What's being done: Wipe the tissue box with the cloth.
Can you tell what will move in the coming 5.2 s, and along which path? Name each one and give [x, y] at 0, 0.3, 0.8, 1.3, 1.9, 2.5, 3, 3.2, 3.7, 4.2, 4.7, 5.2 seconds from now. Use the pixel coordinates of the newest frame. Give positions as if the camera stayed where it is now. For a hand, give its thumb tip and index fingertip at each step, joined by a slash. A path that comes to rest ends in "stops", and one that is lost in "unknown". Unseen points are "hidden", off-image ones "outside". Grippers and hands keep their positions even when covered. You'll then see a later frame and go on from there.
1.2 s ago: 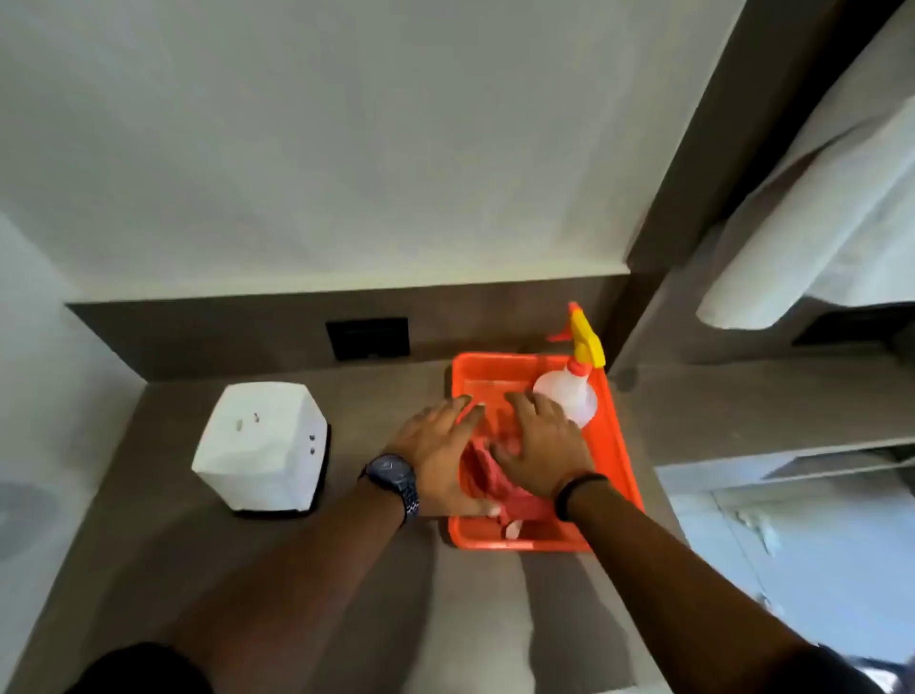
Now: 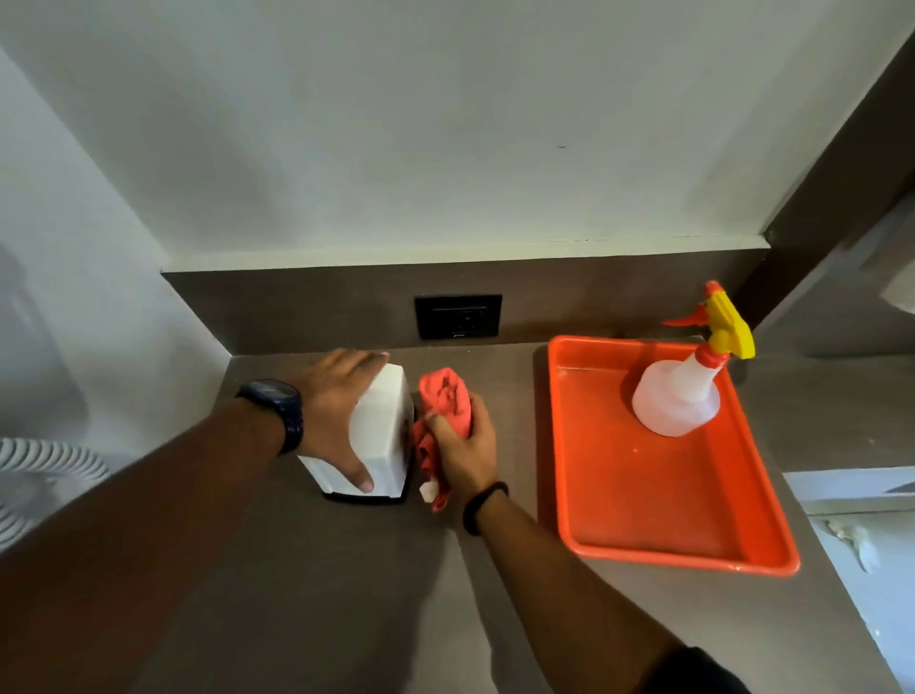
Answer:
red cloth: [440, 422] [405, 433] [409, 420] [412, 417] [399, 428] [396, 397] [408, 452] [349, 367] [334, 391] [351, 386] [353, 380] [488, 397]
white tissue box: [365, 436] [365, 436] [365, 436] [365, 436] [365, 436] [365, 436] [365, 436] [365, 436] [365, 436] [365, 436] [365, 436] [394, 411]
left hand: [371, 488]/[381, 353] [373, 476]/[384, 355] [376, 475]/[384, 359] [375, 474]/[385, 359] [379, 474]/[385, 359] [382, 468]/[386, 358] [377, 471]/[369, 337] [348, 465]/[305, 331] [347, 464]/[309, 319] [360, 458]/[306, 321] [367, 453]/[306, 327] [412, 437]/[376, 334]
right hand: [427, 417]/[433, 394] [406, 415]/[410, 407] [413, 406]/[412, 397] [414, 409]/[417, 403] [403, 412]/[400, 402] [403, 384]/[407, 375] [437, 402]/[423, 403] [370, 339]/[377, 331] [317, 416]/[331, 386] [327, 405]/[339, 382] [340, 395]/[347, 372] [503, 363]/[505, 355]

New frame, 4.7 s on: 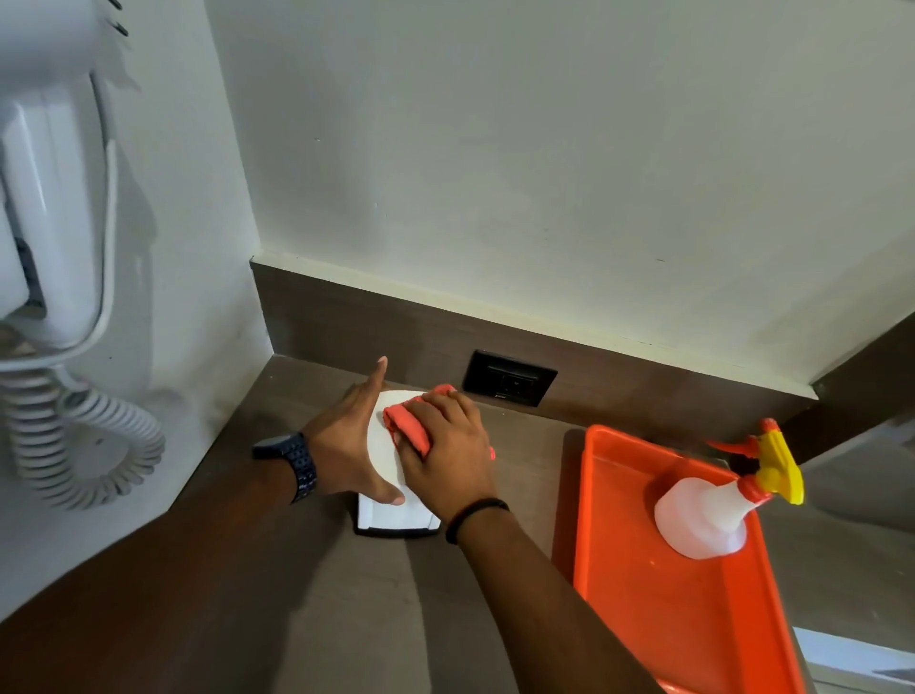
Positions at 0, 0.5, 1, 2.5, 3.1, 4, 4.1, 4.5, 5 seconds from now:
red cloth: [425, 422] [540, 473] [534, 498] [452, 452] [453, 463] [446, 448] [451, 448] [444, 443] [521, 480]
white tissue box: [399, 464] [433, 458] [405, 474] [389, 485] [389, 485] [389, 485] [389, 485] [389, 485] [399, 484]
left hand: [403, 495]/[383, 355] [455, 493]/[441, 379] [463, 471]/[393, 402] [415, 527]/[435, 417] [412, 527]/[436, 412] [415, 524]/[437, 417] [412, 526]/[433, 417] [416, 518]/[434, 412] [451, 532]/[450, 398]
right hand: [396, 431]/[405, 408] [554, 441]/[558, 434] [546, 465]/[551, 454] [456, 427]/[451, 422] [460, 439]/[453, 433] [451, 427]/[453, 415] [458, 426]/[457, 421] [454, 424]/[454, 417] [545, 442]/[533, 435]

